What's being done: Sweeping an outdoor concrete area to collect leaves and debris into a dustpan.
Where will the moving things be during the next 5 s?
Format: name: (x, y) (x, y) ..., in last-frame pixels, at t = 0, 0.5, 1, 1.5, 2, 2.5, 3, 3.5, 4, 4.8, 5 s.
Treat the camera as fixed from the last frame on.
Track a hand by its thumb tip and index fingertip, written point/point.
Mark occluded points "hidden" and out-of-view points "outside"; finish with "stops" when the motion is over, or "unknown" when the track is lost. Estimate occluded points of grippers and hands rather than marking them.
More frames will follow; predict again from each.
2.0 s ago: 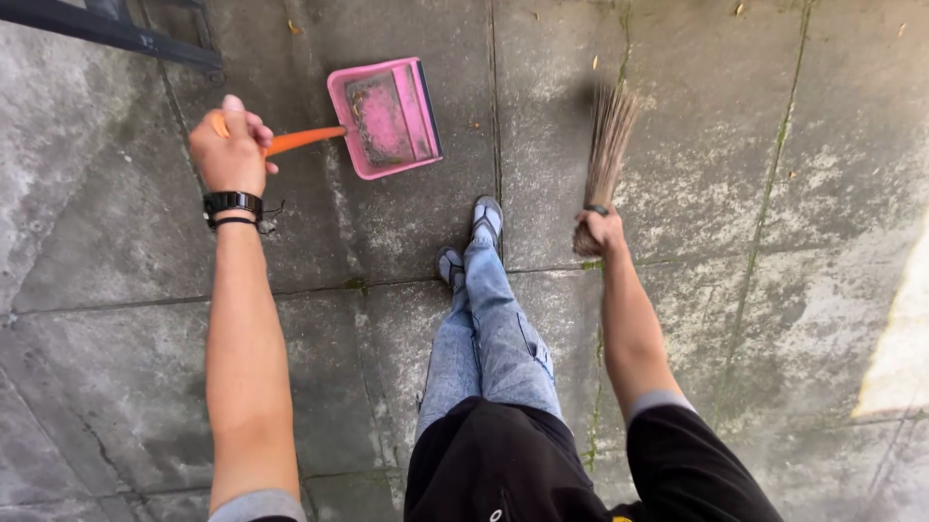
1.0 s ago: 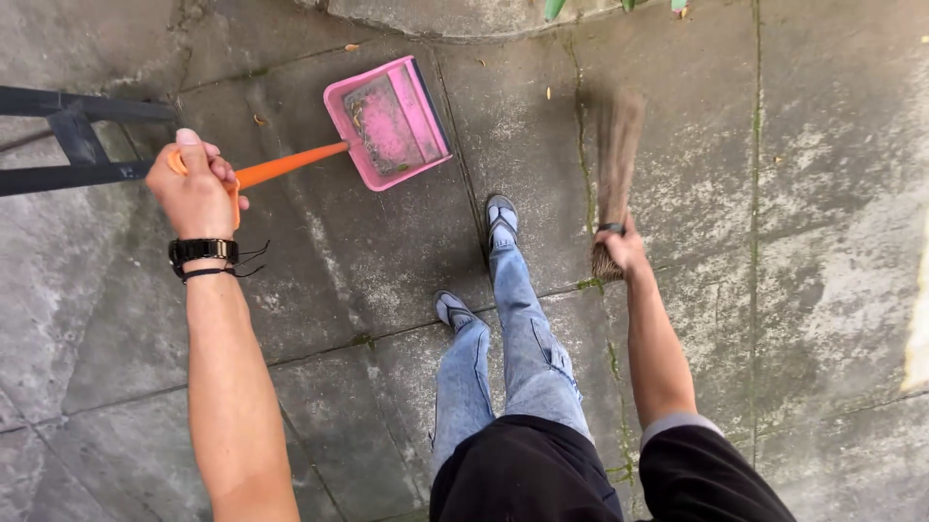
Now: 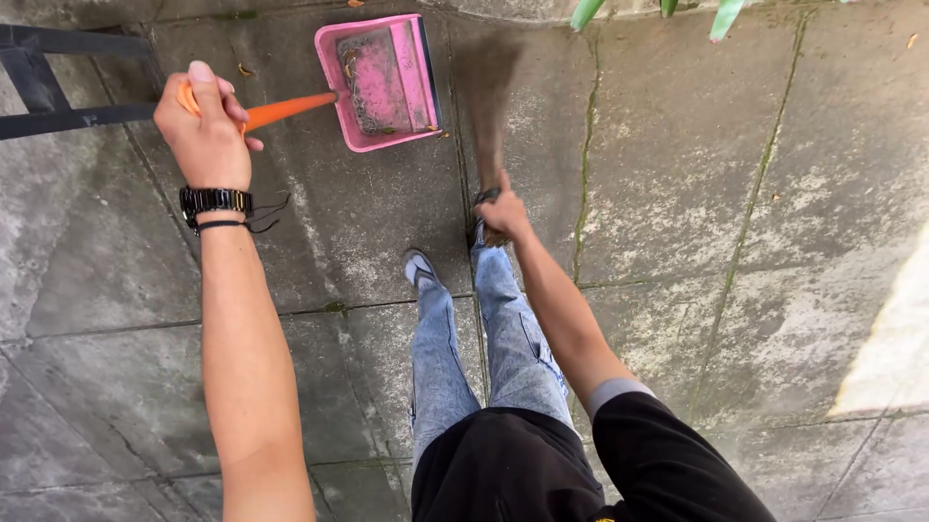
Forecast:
pink dustpan with long orange handle: (373, 86) (313, 140) (252, 190) (205, 211) (112, 164) (72, 128) (62, 155) (51, 177) (49, 212) (33, 229) (47, 229)
brown stick hand broom: (489, 138) (548, 186) (405, 230) (401, 219) (366, 73) (348, 81) (306, 80) (283, 73) (277, 161) (259, 128) (294, 151)
left hand: (197, 62)/(223, 91) (77, 128)/(110, 151) (64, 173)/(97, 191) (40, 215)/(72, 222) outside outside outside outside outside outside outside
right hand: (485, 203)/(518, 165) (519, 239)/(547, 220) (409, 300)/(432, 262) (409, 279)/(443, 240) (390, 150)/(408, 89) (373, 150)/(385, 98) (339, 144)/(328, 88) (340, 137)/(328, 71) (339, 198)/(313, 147) (322, 190)/(311, 128) (331, 207)/(339, 164)

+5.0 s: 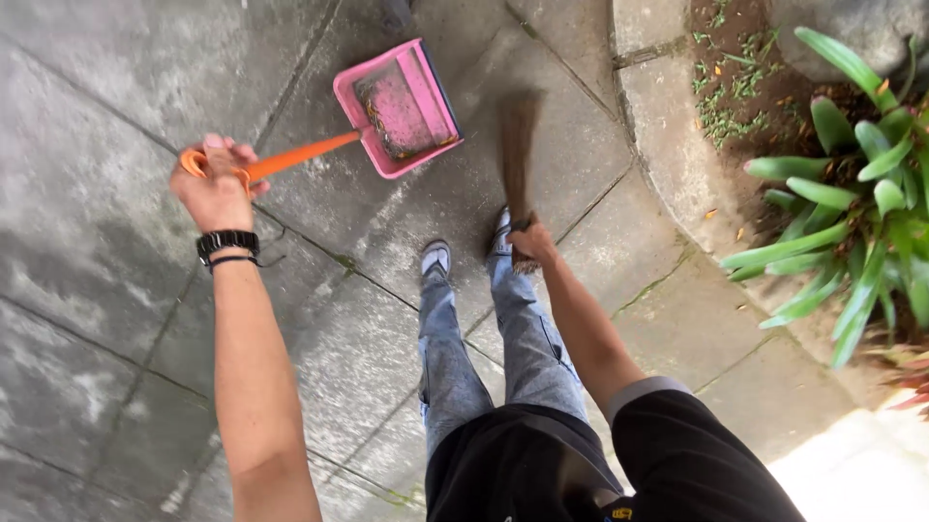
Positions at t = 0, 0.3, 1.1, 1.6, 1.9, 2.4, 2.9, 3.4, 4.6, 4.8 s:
pink dustpan with long orange handle: (392, 112) (406, 142) (609, 257) (778, 196) (833, 137) (883, 121) (901, 111) (910, 114) outside outside
brown stick hand broom: (518, 177) (498, 206) (659, 366) (703, 319) (736, 289) (753, 262) (737, 242) (742, 223) (688, 165) (701, 133)
left hand: (212, 136)/(225, 145) (281, 154)/(270, 152) (540, 140)/(560, 133) (773, 49)/(801, 46) outside outside outside outside outside outside
right hand: (510, 237)/(535, 211) (482, 277)/(505, 266) (603, 386)/(593, 384) (654, 338)/(668, 341) (695, 298)/(700, 305) (702, 284)/(725, 293) (694, 289)/(717, 279) (695, 267)/(725, 265) (645, 180)/(652, 193) (659, 168)/(670, 175)

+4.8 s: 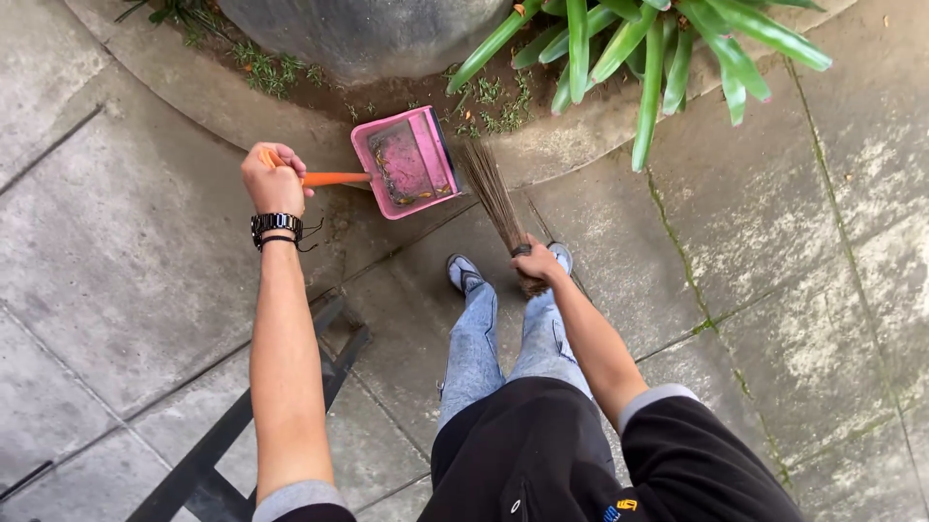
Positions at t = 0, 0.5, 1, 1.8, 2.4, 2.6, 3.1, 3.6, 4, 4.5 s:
pink dustpan with long orange handle: (399, 164) (377, 143) (371, 144) (388, 143) (382, 148) (373, 155) (342, 168) (329, 176) (346, 212) (463, 268)
brown stick hand broom: (499, 212) (486, 199) (481, 178) (482, 167) (481, 157) (497, 175) (461, 169) (458, 204) (461, 238) (563, 291)
left hand: (282, 167)/(289, 152) (278, 152)/(281, 136) (306, 142)/(309, 130) (291, 160)/(291, 144) (280, 159)/(284, 145) (269, 169)/(271, 155) (215, 190)/(215, 175) (228, 189)/(226, 167) (315, 248)/(302, 235) (408, 284)/(403, 272)
right hand: (511, 264)/(525, 236) (485, 252)/(509, 228) (490, 231)/(507, 200) (519, 222)/(517, 180) (525, 205)/(517, 163) (538, 243)/(538, 194) (483, 225)/(491, 188) (465, 257)/(487, 222) (463, 276)/(467, 283) (546, 325)/(540, 325)

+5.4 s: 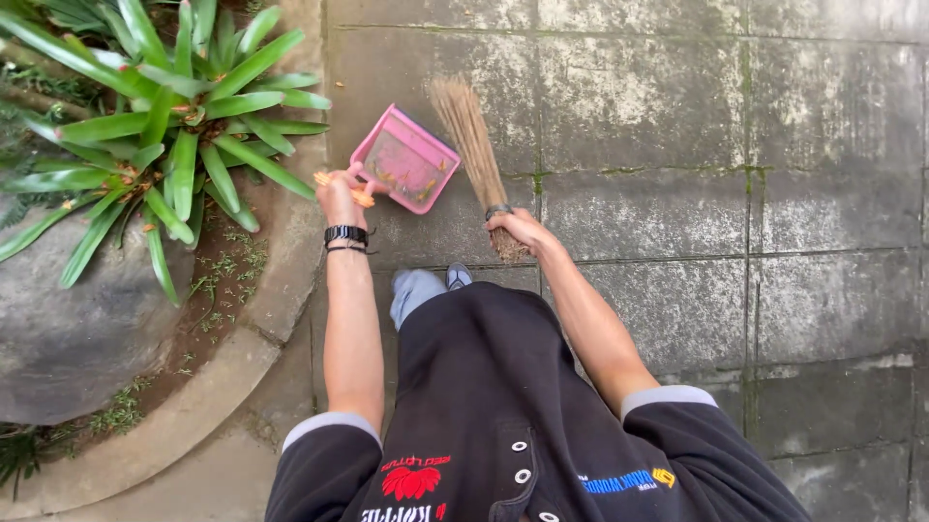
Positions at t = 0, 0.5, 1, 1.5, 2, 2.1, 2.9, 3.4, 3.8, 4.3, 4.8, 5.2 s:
pink dustpan with long orange handle: (402, 162) (416, 44) (365, 26) (330, 23) (317, 12) (317, 9) (321, 29) (314, 27) (313, 22) (321, 25) (322, 44) (319, 47)
brown stick hand broom: (480, 165) (491, 44) outside (380, 1) (315, 33) (311, 35) outside outside outside (385, 31) (342, 39) (379, 15)
left hand: (354, 183)/(349, 176) (375, 94)/(370, 86) (356, 73)/(350, 69) (355, 68)/(346, 66) (351, 55)/(349, 49) (353, 54)/(350, 48) (354, 93)/(347, 85) (350, 86)/(345, 78) (343, 74)/(339, 67) (349, 81)/(343, 75) (347, 105)/(341, 99) (343, 102)/(339, 96)
right hand: (489, 225)/(490, 226) (506, 101)/(509, 102) (469, 22)/(471, 25) (436, 1)/outside (355, 25)/(339, 14) (346, 33)/(332, 20) outside outside outside (436, 16)/(412, 4) (392, 27)/(364, 17) (434, 4)/outside

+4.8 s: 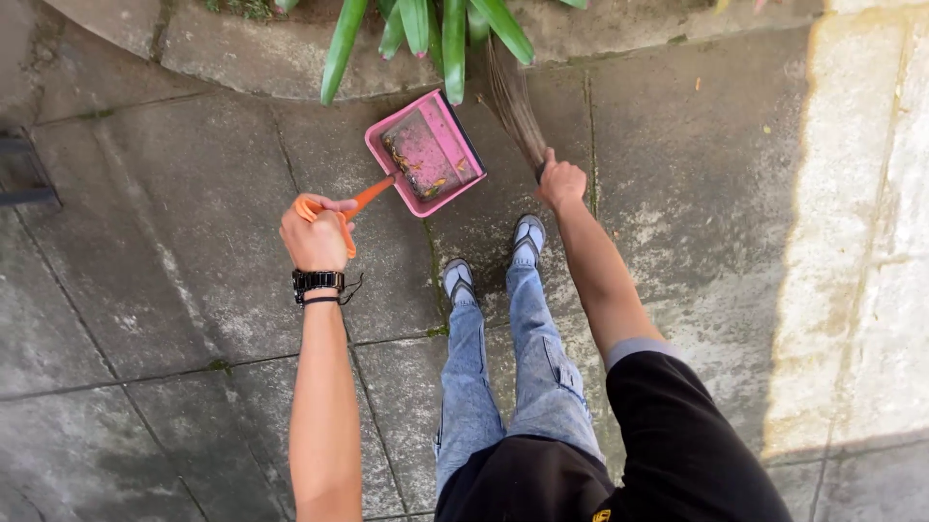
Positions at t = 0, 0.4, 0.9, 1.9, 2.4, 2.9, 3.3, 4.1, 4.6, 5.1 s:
pink dustpan with long orange handle: (421, 155) (410, 155) (413, 161) (574, 221) (692, 231) (734, 231) (803, 145) (898, 59) (907, 44) (922, 41)
brown stick hand broom: (523, 119) (548, 175) (504, 195) (587, 263) (636, 308) (689, 315) (767, 270) (781, 179) (802, 122) (849, 157)
left hand: (325, 215)/(333, 204) (326, 210)/(335, 203) (332, 204)/(342, 198) (445, 242)/(454, 241) (615, 205)/(631, 203) (660, 192)/(681, 186) (715, 108)/(733, 95) (821, 41)/(843, 20) (820, 32)/(837, 14) (853, 25)/(868, 4)
right hand: (544, 187)/(554, 146) (561, 249)/(575, 215) (535, 275)/(544, 230) (559, 344)/(567, 324) (602, 332)/(612, 323) (660, 365)/(668, 343) (732, 322)/(741, 300) (776, 253)/(793, 219) (796, 186)/(809, 152) (820, 208)/(841, 192)

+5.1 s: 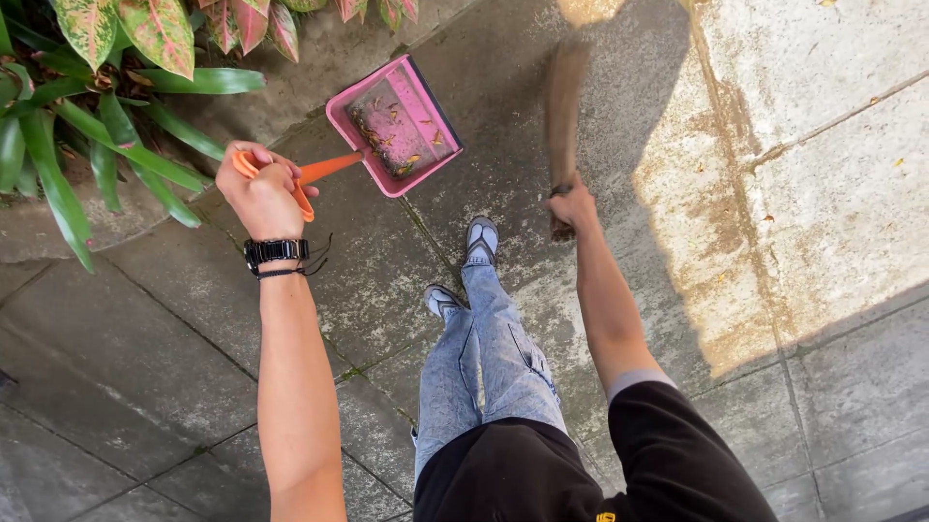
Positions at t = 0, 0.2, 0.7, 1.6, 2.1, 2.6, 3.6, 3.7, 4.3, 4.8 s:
pink dustpan with long orange handle: (389, 129) (380, 125) (376, 141) (393, 195) (477, 317) (693, 387) outside outside (895, 380) (782, 402)
brown stick hand broom: (562, 138) (501, 178) (513, 42) (490, 230) (575, 369) (714, 441) outside outside outside (824, 374)
left hand: (276, 175)/(265, 160) (271, 170)/(261, 156) (274, 192)/(265, 181) (321, 224)/(316, 198) (430, 323)/(430, 304) (648, 362)/(651, 361) (883, 286)/(899, 281) (877, 288)/(892, 286) (808, 414)/(826, 411) (719, 437)/(728, 430)
right hand: (547, 203)/(575, 171) (530, 251)/(543, 203) (539, 131)/(541, 87) (480, 293)/(496, 292) (534, 398)/(528, 395) (654, 463)/(643, 456) (903, 421)/(888, 416) (914, 433)/(900, 428) (897, 465)/(886, 464) (799, 407)/(806, 387)

